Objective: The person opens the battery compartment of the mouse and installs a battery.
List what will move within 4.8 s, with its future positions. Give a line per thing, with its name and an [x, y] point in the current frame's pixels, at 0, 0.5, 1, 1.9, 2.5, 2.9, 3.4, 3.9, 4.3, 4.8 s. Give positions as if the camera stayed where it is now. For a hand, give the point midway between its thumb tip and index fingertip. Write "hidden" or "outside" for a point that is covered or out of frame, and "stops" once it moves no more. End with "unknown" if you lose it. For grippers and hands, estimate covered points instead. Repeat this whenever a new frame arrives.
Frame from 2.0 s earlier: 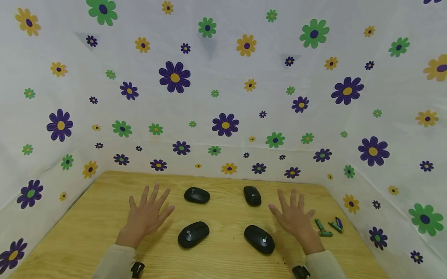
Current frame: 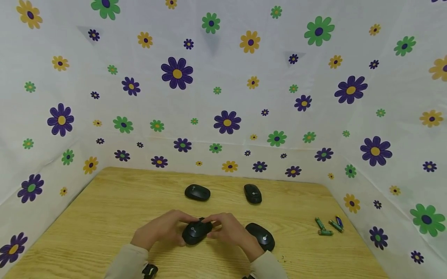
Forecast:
black wireless mouse: [196, 232] [201, 227] [205, 219] [203, 217] [200, 221] [201, 222] [200, 222] stops
left hand: [195, 230] [201, 224] [204, 214] [205, 209] [202, 210] [203, 211] [202, 210] [202, 211] stops
right hand: [207, 227] [206, 224] [207, 219] [209, 210] [206, 209] stops

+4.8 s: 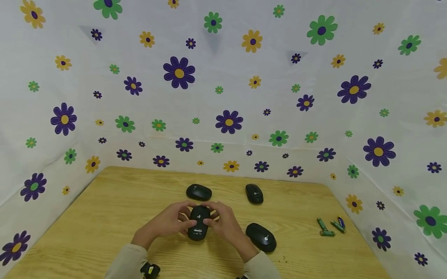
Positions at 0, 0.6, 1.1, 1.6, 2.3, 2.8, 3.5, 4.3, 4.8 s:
black battery cover: [201, 210] [200, 211] [200, 212] [202, 211] [203, 207] [208, 203] [215, 204] [217, 210] [216, 215]
right hand: [205, 210] [203, 211] [201, 213] [203, 211] [205, 206] [210, 201] [216, 200] [219, 206] [218, 212]

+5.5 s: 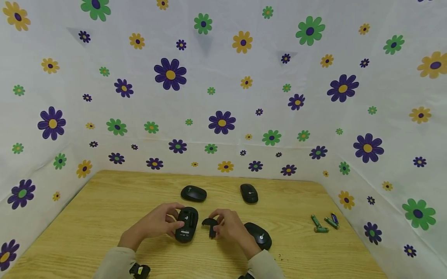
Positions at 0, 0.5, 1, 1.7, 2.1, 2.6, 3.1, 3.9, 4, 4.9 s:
right hand: [213, 221] [212, 224] [213, 228] [213, 229] [213, 228] [214, 224] [234, 214] [270, 209] [274, 210] [299, 208]

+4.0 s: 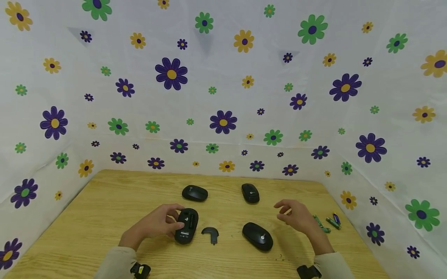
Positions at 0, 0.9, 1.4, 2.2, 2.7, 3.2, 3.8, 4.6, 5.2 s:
green AA battery: [318, 222] [318, 222] [318, 222] [318, 222] [318, 222] [316, 221] [314, 219] [309, 211] [305, 207]
green AA battery: [326, 230] [326, 230] [326, 230] [326, 230] [326, 230] [326, 230] [322, 229] [320, 225] [317, 221]
right hand: [275, 210] [300, 208] [306, 208] [308, 208] [311, 211] [311, 213] [311, 212] [304, 203] [300, 200]

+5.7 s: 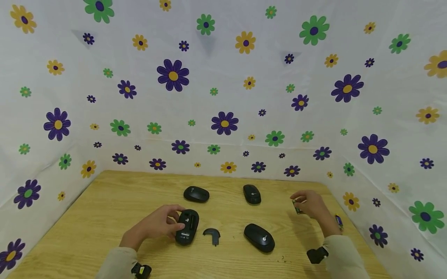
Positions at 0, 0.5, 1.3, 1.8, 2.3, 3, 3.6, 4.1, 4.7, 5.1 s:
green AA battery: [296, 206] [276, 203] [253, 203] [241, 204] [233, 203] [218, 206] [212, 210] [205, 213] [198, 215] [196, 217]
green AA battery: [316, 215] [313, 207] [303, 193] [298, 184] [295, 180] stops
right hand: [292, 199] [273, 196] [251, 197] [239, 198] [231, 196] [217, 199] [210, 204] [204, 206] [199, 208] [197, 208]

